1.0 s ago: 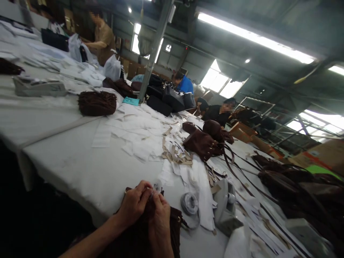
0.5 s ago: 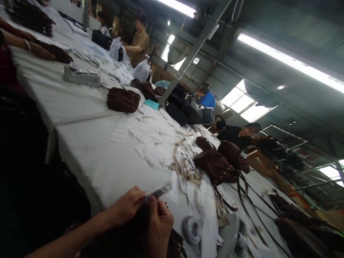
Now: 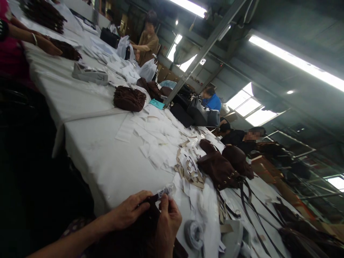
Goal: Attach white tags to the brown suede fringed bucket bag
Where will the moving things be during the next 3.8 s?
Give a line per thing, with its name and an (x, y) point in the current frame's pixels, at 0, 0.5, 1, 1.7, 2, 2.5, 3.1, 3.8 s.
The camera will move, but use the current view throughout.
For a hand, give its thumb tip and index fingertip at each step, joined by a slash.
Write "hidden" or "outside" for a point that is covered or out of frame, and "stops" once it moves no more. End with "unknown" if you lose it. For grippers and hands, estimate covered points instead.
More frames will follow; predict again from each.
bag strap wrapped in translucent white sleeve: (163, 192) (159, 190) (166, 208) (181, 225) (183, 234) (189, 242) outside outside
left hand: (150, 203)/(156, 198) (146, 194)/(151, 190) (149, 208)/(155, 209) (149, 210)/(152, 207) (148, 211)/(151, 207) (160, 213)/(164, 192) outside outside
right hand: (165, 194)/(160, 198) (150, 199)/(146, 204) (185, 198)/(180, 194) (219, 248)/(218, 243) outside outside outside outside/(251, 254)

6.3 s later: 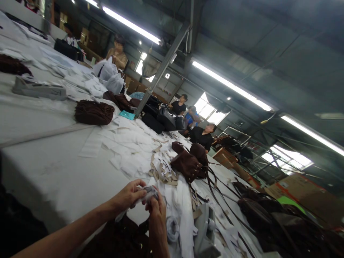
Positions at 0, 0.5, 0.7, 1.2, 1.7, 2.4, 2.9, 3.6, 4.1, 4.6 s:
bag strap wrapped in translucent white sleeve: (149, 193) (142, 198) (144, 199) (145, 199) (148, 200) (146, 208) (147, 212) (145, 214) (141, 211) (139, 213)
left hand: (149, 190)/(146, 190) (144, 193)/(142, 192) (146, 194)/(142, 195) (143, 195)/(138, 201) (147, 199)/(147, 198) (147, 209)/(144, 208) (147, 213)/(146, 209) (144, 215)/(142, 217) (139, 210)/(141, 206) (141, 205)/(141, 211)
right hand: (153, 195)/(152, 187) (142, 200)/(142, 194) (144, 201)/(145, 195) (147, 200)/(147, 196) (148, 201)/(148, 197) (146, 207)/(145, 203) (150, 211)/(146, 209) (147, 216)/(145, 207) (145, 215)/(140, 208) (143, 219)/(146, 203)

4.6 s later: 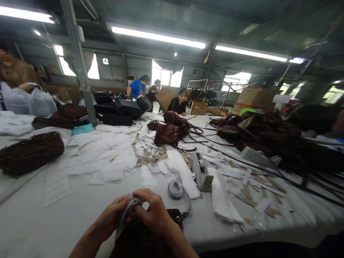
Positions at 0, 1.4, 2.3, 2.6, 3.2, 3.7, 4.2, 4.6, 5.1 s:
bag strap wrapped in translucent white sleeve: (132, 204) (136, 206) (138, 201) (136, 197) (125, 190) (127, 193) (134, 204) (129, 202) (129, 201)
white and brown paper strip: hidden hidden hidden hidden (143, 150) (148, 179) (141, 187) (140, 188) (143, 202)
left hand: (132, 196)/(137, 200) (139, 204)/(141, 209) (138, 197)/(137, 207) (134, 195)/(136, 206) (122, 188)/(128, 193) (125, 189)/(129, 193) (133, 201)/(138, 203) (127, 197)/(131, 200) (127, 191)/(134, 193)
right hand: (138, 206)/(133, 192) (140, 202)/(137, 196) (142, 193)/(140, 188) (151, 165)/(150, 166) (146, 156)/(145, 158) (142, 189)/(144, 185) (137, 200)/(139, 200) (145, 193)/(140, 196) (147, 206)/(145, 216)

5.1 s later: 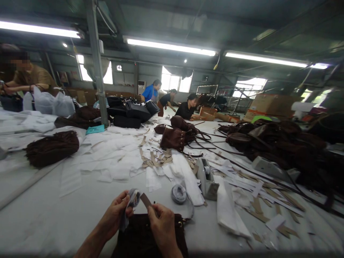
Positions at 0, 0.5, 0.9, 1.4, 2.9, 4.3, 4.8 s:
bag strap wrapped in translucent white sleeve: (133, 199) (134, 200) (136, 202) (138, 208) (137, 210) stops
white and brown paper strip: (146, 201) (142, 204) (142, 207) hidden (135, 198) (137, 207) (141, 200)
left hand: (132, 189)/(138, 192) (134, 198)/(136, 196) (135, 201)/(136, 194) (137, 206)/(137, 191) (142, 204)/(142, 203) (138, 206)/(141, 202) (140, 211)/(138, 200)
right hand: (150, 206)/(147, 216) (147, 208)/(143, 215) (145, 207)/(142, 218) (144, 210)/(138, 212) (141, 203)/(139, 210) (148, 215)/(138, 217) (144, 207)/(140, 202)

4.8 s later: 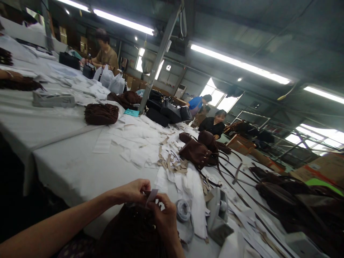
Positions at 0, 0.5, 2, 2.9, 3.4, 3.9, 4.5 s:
bag strap wrapped in translucent white sleeve: (144, 201) (144, 203) (150, 203) (148, 212) (147, 213) (147, 213) (144, 203)
white and brown paper strip: (151, 195) (153, 193) (155, 200) (154, 200) (150, 205) (149, 202) (149, 198)
left hand: (148, 204)/(148, 193) (148, 201)/(153, 192) (152, 208)/(151, 207) (145, 209)/(145, 213) (147, 208)/(142, 212) (146, 207)/(144, 212) (147, 196)/(146, 198)
right hand: (152, 203)/(150, 196) (153, 201)/(149, 198) (154, 201)/(150, 203) (156, 204)/(152, 202) (155, 205)/(151, 207) (153, 205)/(152, 209) (155, 204)/(147, 199)

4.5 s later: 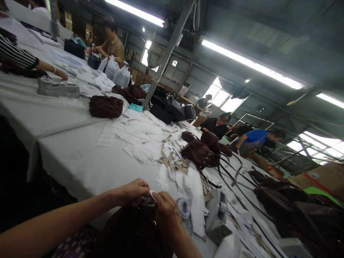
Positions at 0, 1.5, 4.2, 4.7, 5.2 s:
bag strap wrapped in translucent white sleeve: (148, 200) (147, 191) hidden hidden (143, 191)
white and brown paper strip: (152, 195) (149, 190) hidden hidden (143, 190)
right hand: (158, 201)/(151, 196) (151, 192)/(147, 203) (232, 218)/(227, 221) (226, 234)/(224, 240) (222, 234)/(217, 246)

